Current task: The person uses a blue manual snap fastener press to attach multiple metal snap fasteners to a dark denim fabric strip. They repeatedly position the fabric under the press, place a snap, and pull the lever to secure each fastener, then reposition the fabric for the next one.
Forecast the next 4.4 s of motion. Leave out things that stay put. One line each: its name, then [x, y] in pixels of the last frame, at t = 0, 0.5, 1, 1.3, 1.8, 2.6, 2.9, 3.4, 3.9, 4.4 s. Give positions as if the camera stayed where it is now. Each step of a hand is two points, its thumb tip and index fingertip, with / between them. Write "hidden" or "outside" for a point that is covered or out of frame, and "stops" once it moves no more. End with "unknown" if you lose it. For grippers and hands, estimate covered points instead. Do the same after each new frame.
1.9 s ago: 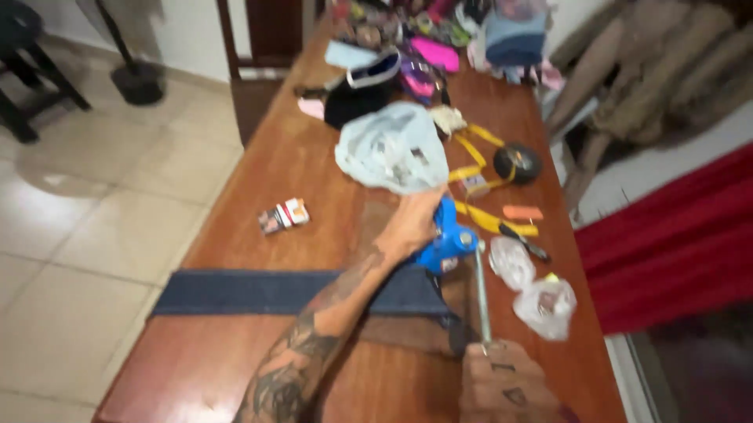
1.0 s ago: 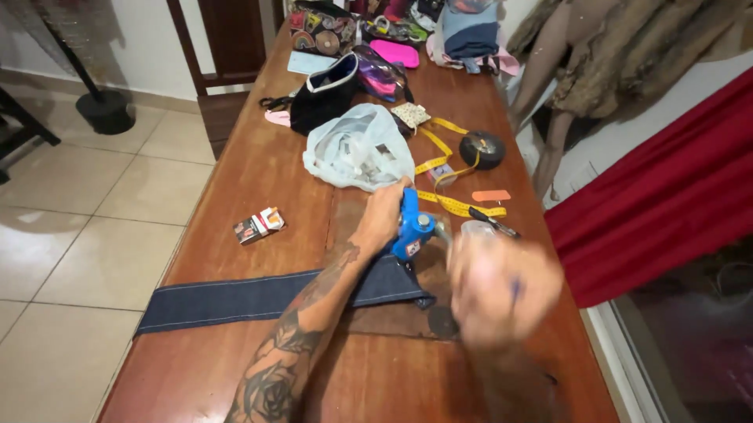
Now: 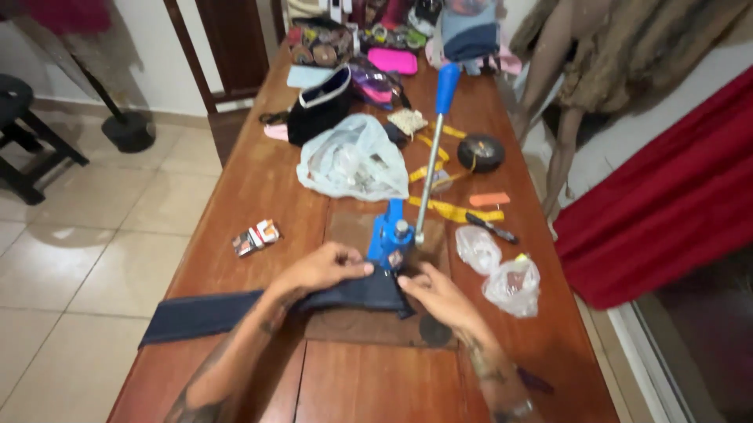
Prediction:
dark denim strip: [308, 301] [318, 297] [269, 322] [276, 336] [273, 350] [321, 306] [294, 318] stops
left hand: [371, 266]/[364, 270] [382, 269]/[370, 269] [385, 276]/[376, 270] [384, 314]/[384, 313] [381, 327]/[376, 328] [342, 294]/[334, 274] [381, 313]/[381, 303] [385, 318]/[386, 295] stops
right hand: [400, 274]/[420, 264] [392, 268]/[399, 259] [386, 279]/[392, 276] [392, 319]/[396, 316] [425, 323]/[430, 311] [449, 310]/[457, 303] [472, 295]/[477, 291] [505, 251]/[501, 249] [477, 244]/[482, 243] [488, 235]/[487, 230]

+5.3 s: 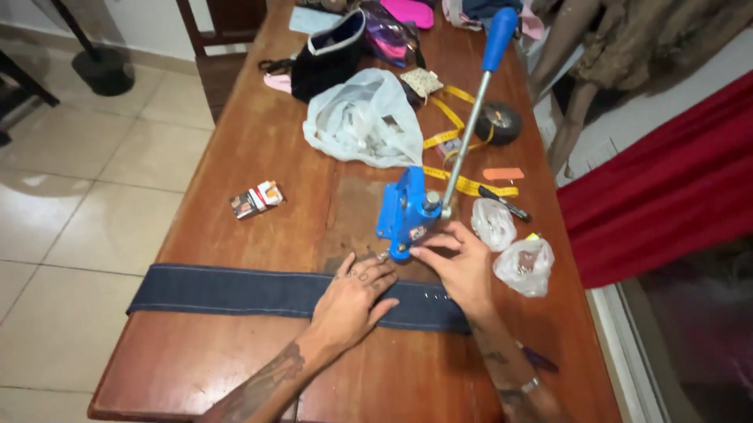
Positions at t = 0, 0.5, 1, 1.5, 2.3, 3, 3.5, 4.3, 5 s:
dark denim strip: [296, 294] [296, 294] [296, 294] [296, 294] [287, 296] [280, 292] [277, 295] [287, 292] [291, 274]
left hand: [398, 305]/[399, 279] [399, 305]/[397, 277] [395, 304]/[391, 276] [394, 302]/[391, 272] [393, 273]/[388, 271] [396, 244]/[391, 258] [392, 243]/[387, 257] [395, 245]/[380, 250] [396, 254]/[406, 248]
right hand: [413, 253]/[431, 239] [405, 257]/[425, 251] [398, 258]/[411, 251] [408, 261]/[418, 245] [407, 276]/[405, 277] [406, 248]/[407, 253] [397, 248]/[397, 252] [404, 249]/[409, 251] [415, 254]/[421, 261]

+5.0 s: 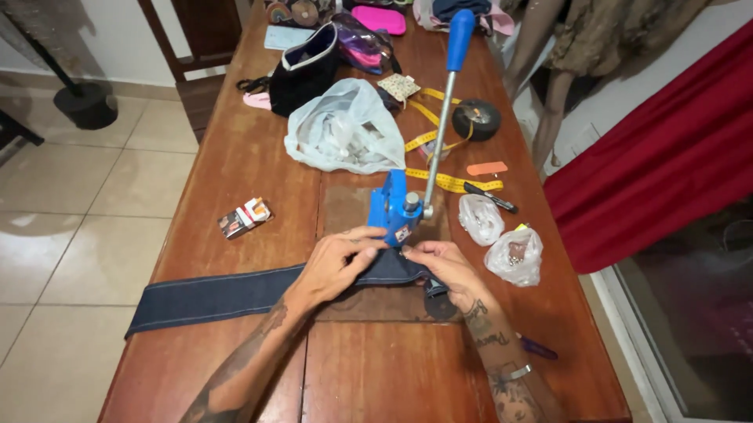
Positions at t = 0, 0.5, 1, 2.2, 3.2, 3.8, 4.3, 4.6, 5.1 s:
blue snap press with lever: [398, 210] [398, 210] [398, 210] [398, 210] [398, 210] [398, 210] [398, 210] [385, 210] [359, 226]
left hand: [380, 254]/[389, 247] [394, 256]/[386, 245] stops
right hand: [401, 252]/[407, 258] [480, 247]/[479, 241] [515, 260]/[510, 256] [398, 243]/[403, 235] [400, 237]/[401, 226] [406, 240]/[408, 237] [460, 64]/[469, 37] outside [499, 154]/[476, 199]

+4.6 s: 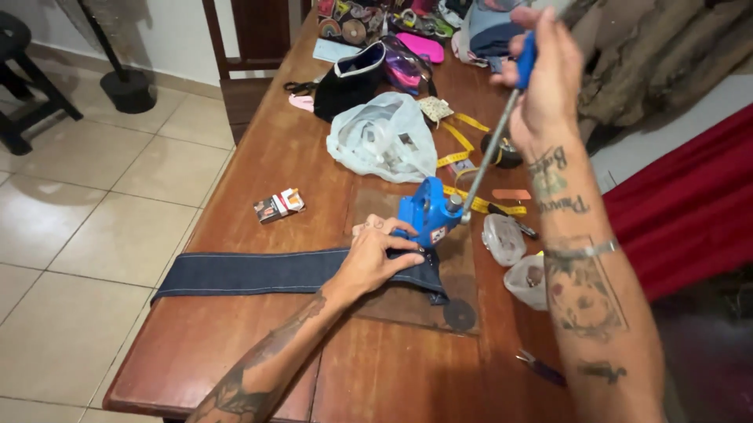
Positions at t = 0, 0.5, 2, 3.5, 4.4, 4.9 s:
dark denim strip: [300, 271] [296, 272] [300, 269] [298, 272] [331, 329] [300, 329]
left hand: [423, 260]/[421, 252] [421, 259]/[419, 252] [423, 259]/[418, 253] [405, 254]/[401, 244] [406, 308]/[401, 309] [429, 323]/[419, 321]
right hand: [552, 16]/[521, 21] [577, 154]/[543, 197] [459, 327]/[465, 386] [441, 250]/[436, 238] [453, 313]/[451, 307] [436, 325]/[439, 305]

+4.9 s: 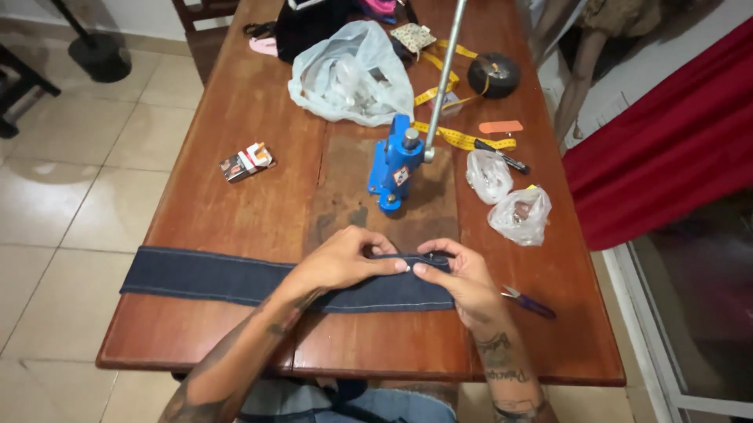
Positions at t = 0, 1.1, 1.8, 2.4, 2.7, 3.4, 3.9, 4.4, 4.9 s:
dark denim strip: [277, 282] [283, 269] [288, 243] [288, 243] [288, 243] [288, 243] [290, 249] stops
left hand: [405, 267]/[397, 266] [392, 250]/[383, 248] [391, 248]/[368, 226] [389, 249]/[376, 215] [390, 250]/[379, 217] [388, 246]/[392, 223] [382, 248]/[382, 236] [382, 251]/[385, 241] [383, 255]/[388, 243]
right hand: [417, 269]/[421, 249] [462, 245]/[461, 247] [458, 250]/[457, 228] [451, 266]/[456, 231] [455, 263]/[452, 236] [454, 263]/[452, 239] [414, 250]/[417, 229] [448, 222]/[446, 216] [488, 181]/[485, 173]

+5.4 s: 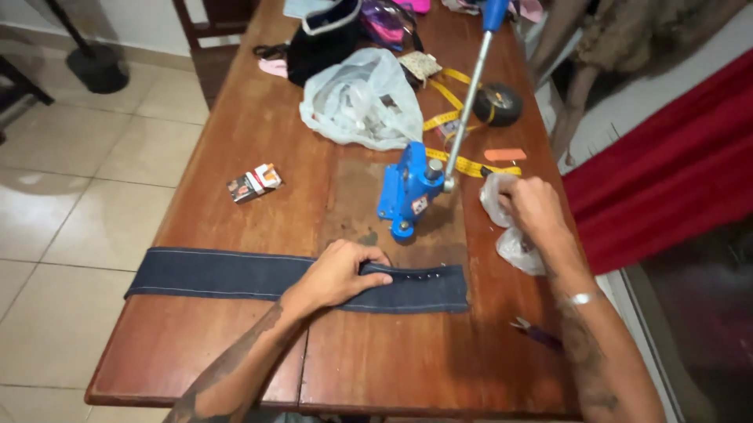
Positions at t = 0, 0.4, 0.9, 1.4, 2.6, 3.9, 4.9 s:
dark denim strip: [288, 278] [288, 276] [288, 281] [285, 280] [280, 279] [282, 268] [276, 245]
metal snap fastener: hidden [487, 197] [427, 221] [405, 225] [398, 226] hidden hidden
left hand: [387, 279]/[391, 268] [387, 272]/[391, 265] [384, 273]/[386, 265] [383, 273]/[384, 268] [389, 260]/[387, 263] [392, 217]/[384, 230] [388, 222]/[376, 219]
right hand: [498, 197]/[498, 192] [485, 202]/[488, 188] [425, 226]/[432, 212] [406, 227]/[418, 215] [408, 266]/[405, 262] [398, 210]/[396, 216] [401, 222]/[409, 224]

